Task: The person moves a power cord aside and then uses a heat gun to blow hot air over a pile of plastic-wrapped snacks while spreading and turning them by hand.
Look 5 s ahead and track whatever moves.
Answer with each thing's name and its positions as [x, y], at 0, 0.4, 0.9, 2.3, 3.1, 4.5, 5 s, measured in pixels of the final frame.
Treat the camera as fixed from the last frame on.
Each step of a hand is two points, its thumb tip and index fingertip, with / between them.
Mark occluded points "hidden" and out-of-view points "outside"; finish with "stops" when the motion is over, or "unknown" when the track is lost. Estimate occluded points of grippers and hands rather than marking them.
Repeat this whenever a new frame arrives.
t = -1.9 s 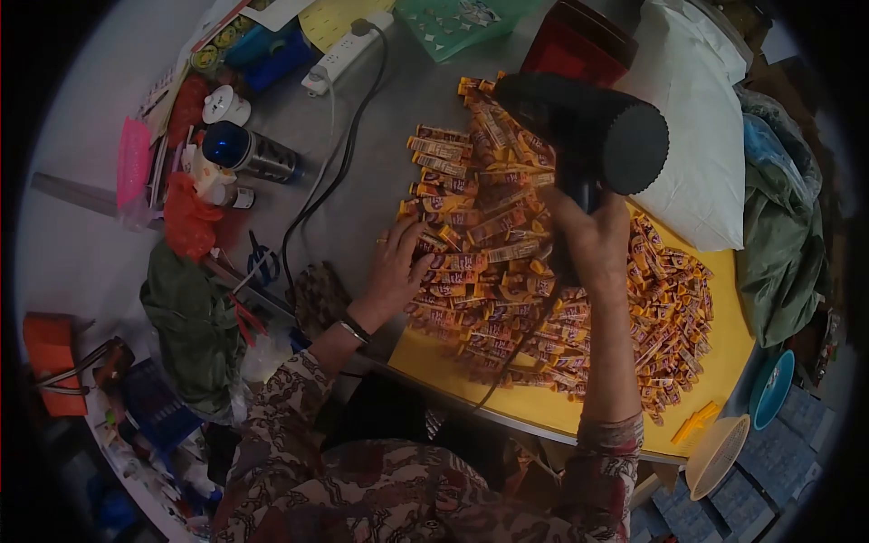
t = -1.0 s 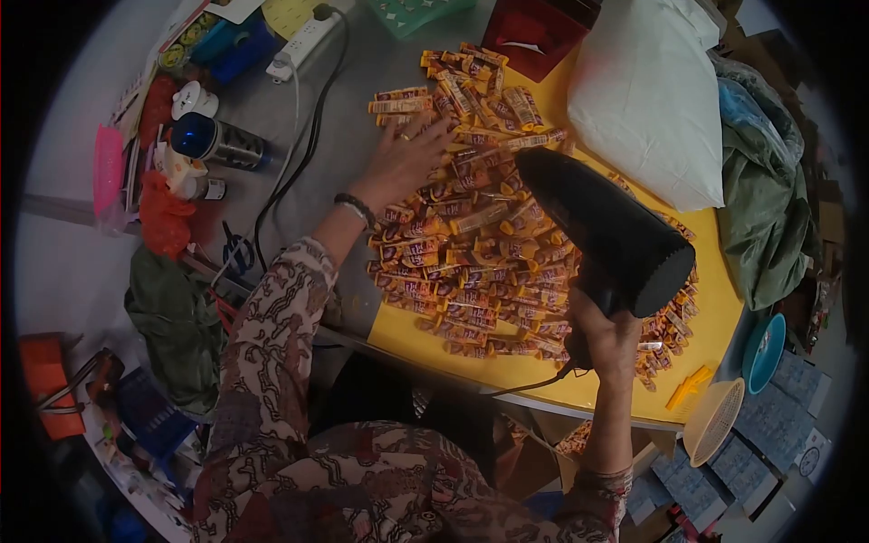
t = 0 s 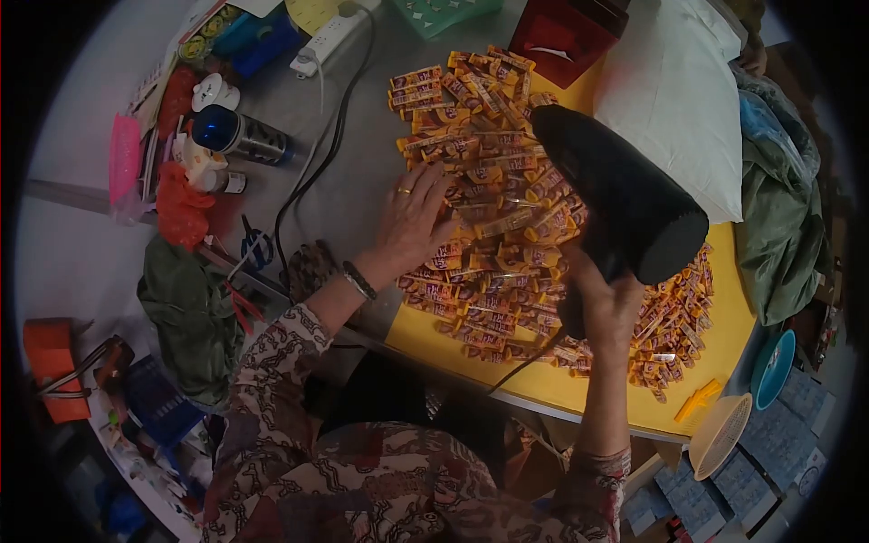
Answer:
black hair-dryer-style heat gun: [622, 190] [678, 245] [606, 272] [630, 280] [620, 250] [596, 353] [710, 311]
pile of orange plastic-wrapped snacks: [519, 233] [531, 231] [545, 242] [556, 247] [537, 244] [578, 254] [574, 250]
left hand: [454, 222]/[448, 176] [502, 246]/[527, 207] [477, 168]/[481, 127] [501, 146]/[525, 109] [472, 175]/[466, 126] [503, 239]/[514, 203] [554, 244]/[566, 202]
right hand: [572, 255]/[584, 238] [626, 302]/[636, 283] [577, 331]/[597, 302] [603, 328]/[616, 310] [573, 313]/[585, 294] [580, 405]/[600, 375] [671, 347]/[678, 338]

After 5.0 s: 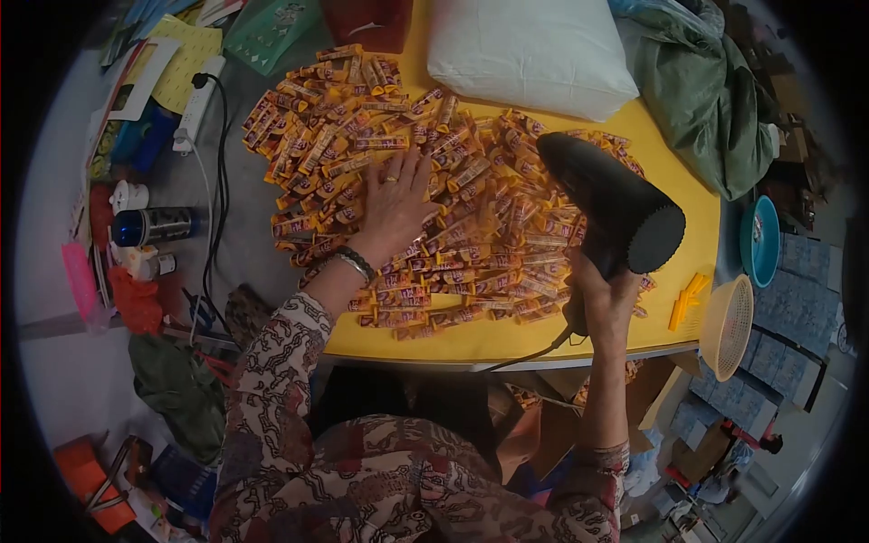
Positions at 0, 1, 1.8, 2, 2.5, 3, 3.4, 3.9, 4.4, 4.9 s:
black hair-dryer-style heat gun: [614, 198] [580, 218] [459, 246] [499, 236] [377, 292] [384, 227] [449, 249] [505, 244] [510, 312] [536, 273]
pile of orange plastic-wrapped snacks: [443, 200] [448, 203] [410, 212] [405, 212] [386, 211] [386, 211] [376, 220] [380, 217] [427, 207] [441, 204]
left hand: [431, 203]/[425, 158] [389, 202]/[366, 157] [336, 273]/[312, 241] [323, 281]/[293, 252] [309, 308]/[275, 278] [311, 308]/[282, 277] [285, 265]/[262, 240] [321, 277]/[301, 245] [385, 235]/[375, 197] [386, 189]/[398, 154]
right hand: [579, 256]/[587, 243] [553, 290]/[561, 268] [454, 312]/[459, 290] [475, 315]/[479, 293] [401, 344]/[399, 307] [386, 301]/[389, 267] [436, 344]/[439, 304] [467, 339]/[480, 299] [512, 386]/[517, 350] [513, 341]/[526, 312]

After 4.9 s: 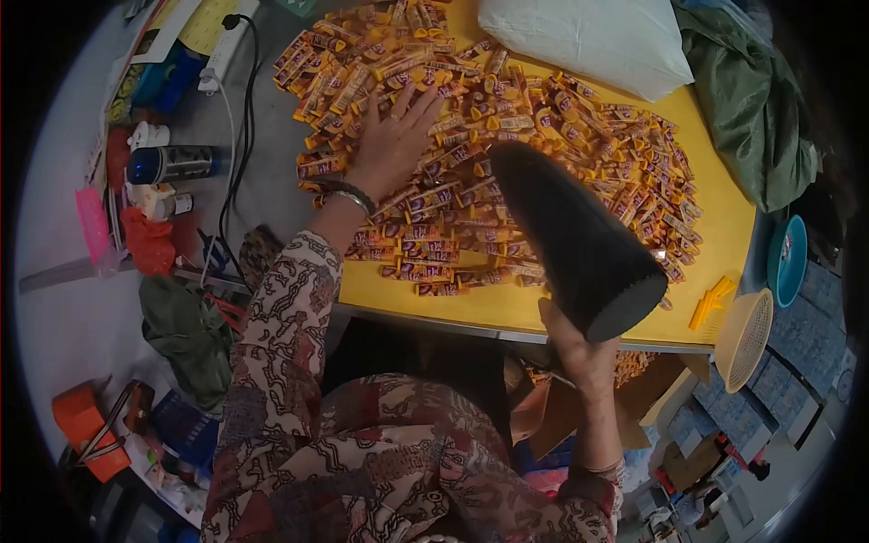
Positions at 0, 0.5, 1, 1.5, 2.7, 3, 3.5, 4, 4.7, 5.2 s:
black hair-dryer-style heat gun: [578, 240] [588, 211] [631, 245] [614, 262] [455, 247] [411, 281] [380, 256] [512, 274] [539, 317] [596, 269]
pile of orange plastic-wrapped snacks: [482, 156] [475, 156] [477, 158] [489, 160] [426, 168] [420, 162] [420, 162] [437, 170] [483, 170] [489, 168]
left hand: [424, 136]/[441, 100] [385, 147]/[386, 105] [445, 195]/[448, 151] [434, 104]/[468, 81] [329, 245]/[307, 213] [325, 272]/[306, 241] [335, 278]/[315, 244] [371, 255]/[355, 209] [441, 228]/[447, 184] [442, 158]/[450, 120]
right hand: [545, 310]/[563, 281] [543, 281]/[554, 261] [573, 310]/[593, 289] [571, 323]/[585, 298] [450, 328]/[448, 290] [430, 353]/[425, 305] [402, 315]/[395, 270] [510, 356]/[517, 317] [540, 377]/[544, 351] [553, 335]/[574, 314]

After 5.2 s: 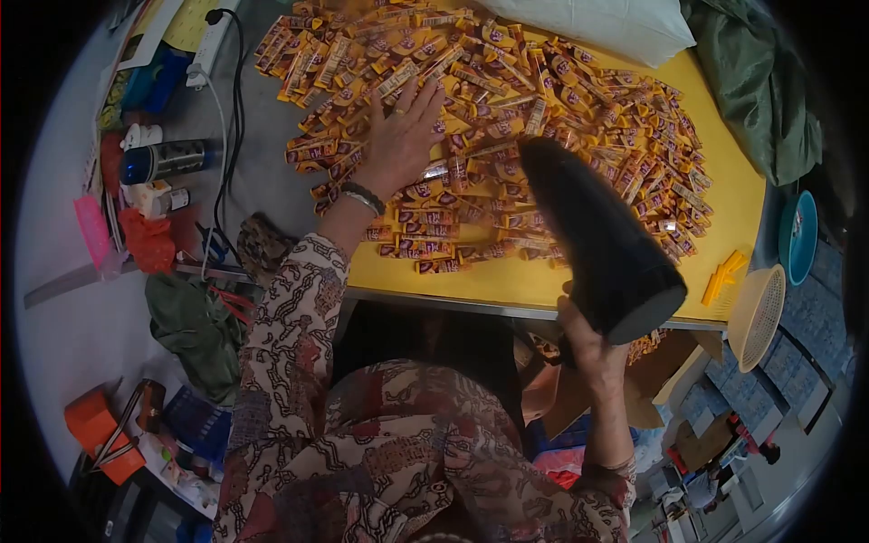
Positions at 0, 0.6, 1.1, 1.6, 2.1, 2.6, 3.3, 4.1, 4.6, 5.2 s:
black hair-dryer-style heat gun: [603, 239] [598, 260] [670, 252] [613, 259] [559, 260] [545, 276] [448, 277] [371, 236] [407, 312] [557, 295]
pile of orange plastic-wrapped snacks: [483, 136] [500, 133] [502, 133] [506, 134] [498, 133] [481, 143] [473, 135] stops
left hand: [435, 130]/[441, 91] [486, 151]/[488, 106] [512, 124]/[529, 88] [444, 152]/[441, 111] [431, 219]/[437, 176] [407, 181]/[408, 136] [318, 250]/[299, 220] [287, 259]/[268, 233] [270, 267]/[258, 231] [268, 263]/[262, 230]
right hand: [560, 311]/[582, 288] [575, 327]/[588, 302] [622, 303]/[631, 287] [589, 327]/[607, 292] [557, 327]/[576, 288] [531, 349]/[543, 317] [467, 338]/[461, 296] [394, 307]/[386, 255] [439, 364]/[424, 326] [514, 377]/[515, 346]

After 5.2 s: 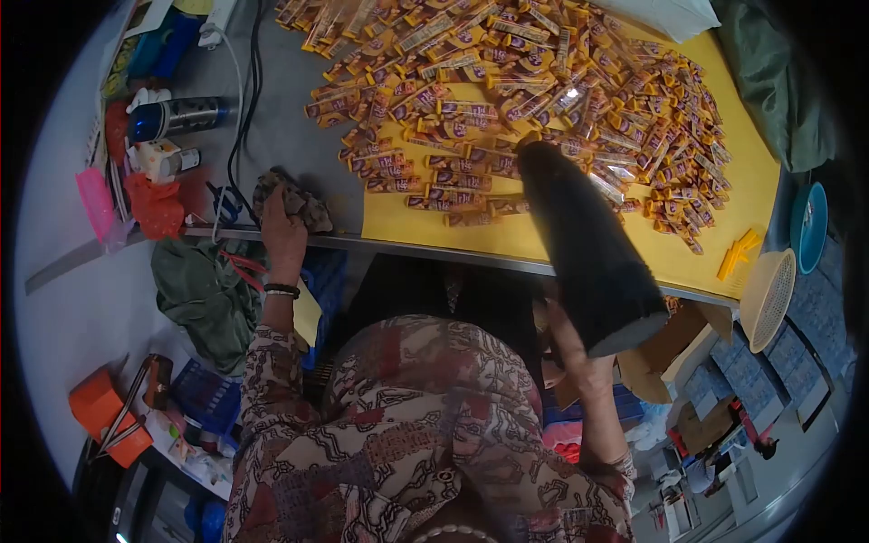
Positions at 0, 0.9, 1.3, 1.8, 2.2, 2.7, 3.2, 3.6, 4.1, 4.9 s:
black hair-dryer-style heat gun: [592, 250] [610, 269] [637, 284] [654, 297] [670, 279] [705, 288] [730, 297] [732, 300] [700, 318] [754, 290]
pile of orange plastic-wrapped snacks: [508, 105] [556, 97] [590, 105] [544, 93] [546, 93] [561, 98] [571, 101] [583, 104] [585, 105] [592, 109]
left hand: [286, 219]/[280, 183] [368, 175]/[361, 141] [498, 151]/[513, 110] [551, 171]/[575, 142] [560, 175]/[582, 140] [644, 155]/[660, 126] [642, 178]/[660, 155] [645, 179]/[662, 154] [712, 184]/[728, 165] [692, 132]/[699, 103]
right hand: [548, 333]/[550, 301] [589, 329]/[616, 296] [617, 333]/[649, 305] [627, 341]/[641, 320] [653, 314]/[663, 302] [675, 317]/[686, 304] [701, 310]/[706, 302] [705, 314]/[713, 304] [681, 343]/[690, 333] [728, 302]/[731, 294]

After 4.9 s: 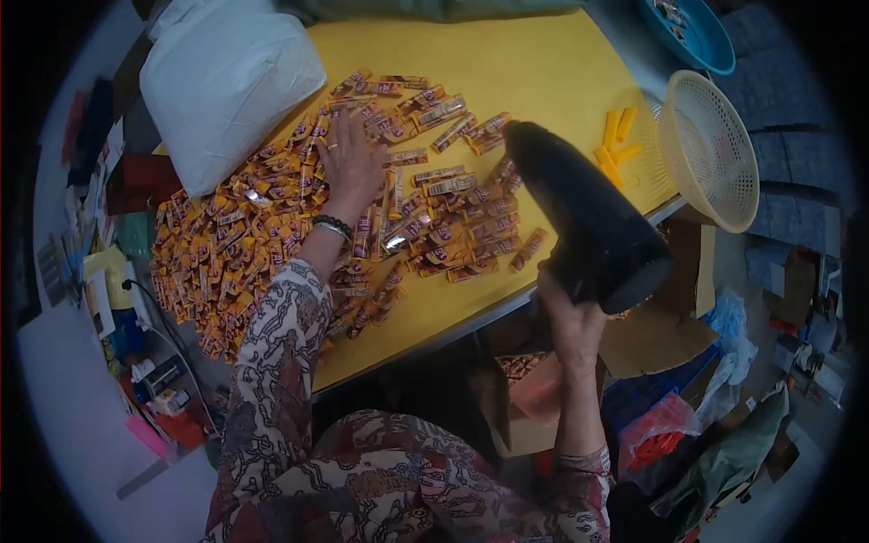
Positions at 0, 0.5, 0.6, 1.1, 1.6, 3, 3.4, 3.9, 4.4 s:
black hair-dryer-style heat gun: [591, 213] [501, 164] [518, 137] [515, 128] [414, 98] [461, 256] [490, 192] [516, 240] [552, 305]
pile of orange plastic-wrapped snacks: [337, 209] [312, 223] [309, 222] [306, 227] [286, 241] [304, 236] [307, 235] [309, 240] [319, 246]
left hand: [383, 145]/[359, 115] [368, 193]/[357, 163] [352, 205]/[342, 179] [327, 197]/[305, 174] [320, 257]/[313, 230] [348, 222]/[322, 190] [375, 259]/[355, 221] [370, 212]/[347, 174] [311, 293]/[280, 270]
right hand: [538, 281]/[552, 257] [475, 238]/[488, 213] [484, 214]/[495, 197] [470, 215]/[482, 194] [394, 193]/[406, 174] [472, 324]/[476, 282] [478, 270]/[490, 234] [489, 320]/[503, 290] [513, 377]/[528, 349]

